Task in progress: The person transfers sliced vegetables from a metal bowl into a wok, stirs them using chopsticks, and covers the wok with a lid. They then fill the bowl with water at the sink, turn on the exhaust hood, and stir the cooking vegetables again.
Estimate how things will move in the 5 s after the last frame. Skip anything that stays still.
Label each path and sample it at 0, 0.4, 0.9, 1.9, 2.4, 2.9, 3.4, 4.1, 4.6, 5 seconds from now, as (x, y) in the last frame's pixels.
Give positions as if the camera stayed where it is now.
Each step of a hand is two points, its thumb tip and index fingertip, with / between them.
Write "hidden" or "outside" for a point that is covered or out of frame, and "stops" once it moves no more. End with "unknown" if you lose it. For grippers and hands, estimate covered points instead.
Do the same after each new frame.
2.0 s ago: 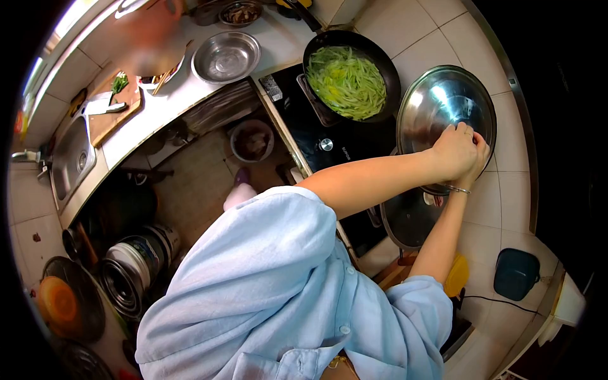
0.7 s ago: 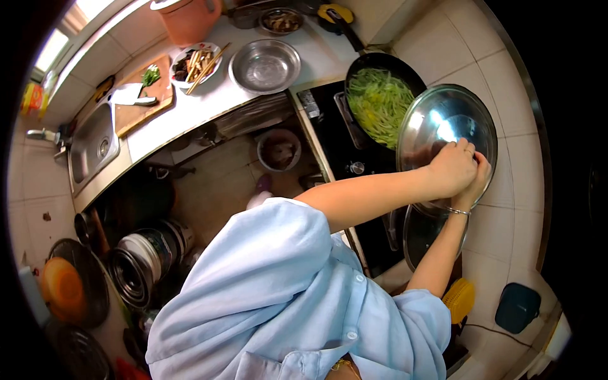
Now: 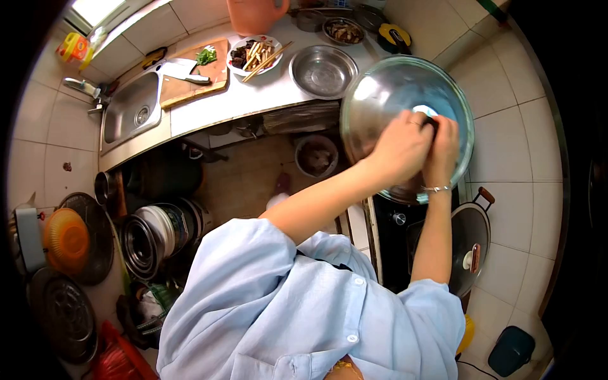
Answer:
steel wok lid with black knob: (409, 128) (328, 91) (329, 82) stops
pair of wooden chopsticks: (267, 61) (267, 61) (267, 61) (267, 61) (267, 61) (268, 56) (267, 57) (396, 55) (459, 145) (464, 134)
left hand: (422, 144)/(426, 130) (323, 85)/(327, 75) (327, 72)/(329, 69) (325, 72)/(326, 70) (312, 68)/(314, 64) (252, 73)/(252, 65) (254, 71)/(253, 65) (400, 52)/(406, 47) (463, 144)/(466, 140) (477, 131)/(479, 127)
right hand: (426, 130)/(435, 117) (332, 81)/(334, 68) (335, 73)/(334, 60) (329, 73)/(331, 60) (317, 68)/(320, 54) (258, 68)/(256, 65) (257, 64)/(258, 64) (404, 57)/(407, 52) (448, 140)/(450, 140) (465, 133)/(467, 137)

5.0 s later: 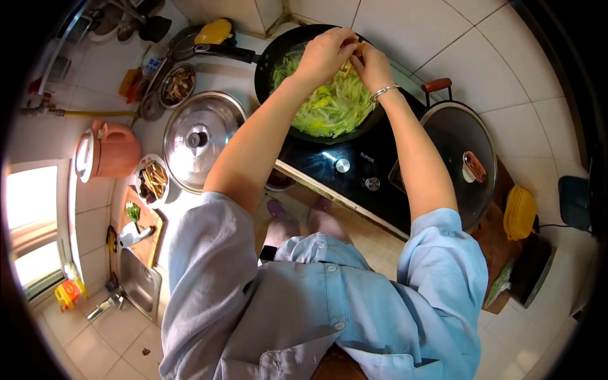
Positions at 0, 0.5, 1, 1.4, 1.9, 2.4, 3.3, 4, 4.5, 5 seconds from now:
pair of wooden chopsticks: (350, 55) (305, 70) (307, 72) (353, 55) (357, 57) (313, 73) (358, 75) (320, 71) (304, 72) (348, 77)
left hand: (354, 47)/(351, 39) (307, 50)/(307, 41) (304, 62)/(305, 55) (337, 60)/(341, 51) (359, 60)/(363, 48) (338, 90)/(330, 53) (398, 111)/(383, 68) (362, 97)/(343, 62) (311, 96)/(299, 68) (363, 109)/(354, 72)
right hand: (348, 56)/(356, 55) (304, 66)/(309, 64) (297, 68)/(302, 76) (347, 52)/(344, 52) (354, 58)/(355, 58) (314, 73)/(310, 69) (376, 72)/(366, 69) (330, 69)/(323, 64) (296, 76)/(294, 72) (352, 73)/(346, 70)

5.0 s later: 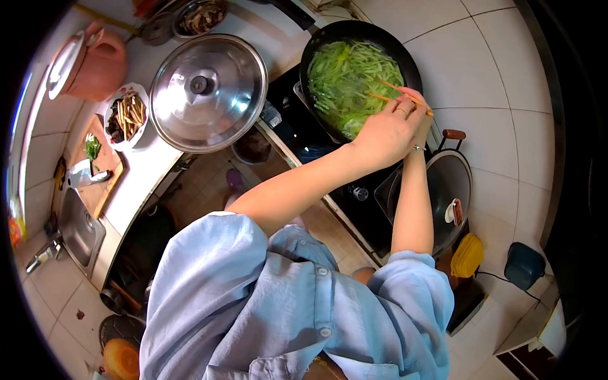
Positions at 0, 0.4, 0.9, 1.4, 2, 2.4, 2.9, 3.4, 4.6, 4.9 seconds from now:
pair of wooden chopsticks: (399, 98) (414, 121) (378, 84) (383, 90) (420, 119) (379, 97) (365, 81) (406, 128) (408, 165) (377, 157)
left hand: (411, 138)/(423, 106) (424, 162)/(440, 132) (402, 135)/(416, 106) (399, 139)/(410, 110) (425, 167)/(440, 138) (403, 152)/(413, 125) (391, 137)/(400, 109) (420, 188)/(438, 167) (417, 162)/(415, 168) (387, 160)/(389, 164)
right hand: (405, 97)/(400, 91) (423, 119)/(415, 112) (391, 84)/(383, 77) (387, 89)/(383, 82) (425, 119)/(421, 111) (393, 95)/(384, 89) (375, 83)/(369, 75) (419, 131)/(411, 124) (404, 182)/(414, 174) (376, 191)/(380, 178)

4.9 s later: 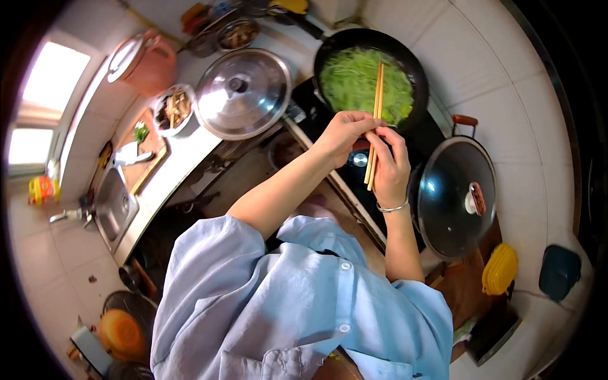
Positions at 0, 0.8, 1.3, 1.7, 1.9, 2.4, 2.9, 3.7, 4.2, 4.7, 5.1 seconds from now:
steel wok lid with black knob: (243, 93) (243, 93) (243, 93) (243, 93) (243, 93) (243, 93) (242, 94) (264, 70) (375, 83) (373, 80) (370, 79)
pair of wooden chopsticks: (375, 125) (201, 120) (195, 105) (197, 97) (195, 97) (189, 96) (189, 101) stops
left hand: (378, 119)/(383, 125) (189, 120)/(196, 122) (180, 111)/(178, 107) (182, 110)/(183, 104) (183, 111)/(183, 103) (185, 103)/(187, 95) (228, 86)/(230, 75) (243, 60)/(248, 47) (382, 72)/(385, 62) (379, 71)/(380, 62) (376, 70)/(377, 62)
right hand: (372, 150)/(370, 132) (193, 140)/(189, 127) (189, 125)/(186, 113) (188, 121)/(186, 107) (188, 119)/(187, 105) (189, 114)/(187, 98) (235, 92)/(236, 74) (251, 65)/(258, 46) (385, 74)/(394, 66) (384, 72)/(391, 64) (381, 71)/(388, 63)

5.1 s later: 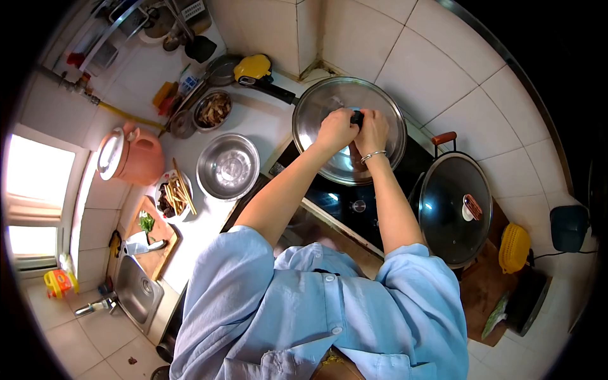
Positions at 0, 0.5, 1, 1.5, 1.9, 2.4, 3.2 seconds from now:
left hand: (353, 126)/(351, 116) (339, 154)/(339, 131) (270, 282)/(266, 266) (277, 334)/(274, 320) (351, 356)/(356, 345) (432, 370)/(441, 363) (480, 346)/(483, 342)
right hand: (357, 123)/(362, 113) (349, 137)/(358, 118) (307, 265)/(306, 252) (321, 325)/(312, 318) (384, 352)/(382, 348) (447, 366)/(448, 359) (483, 348)/(485, 343)

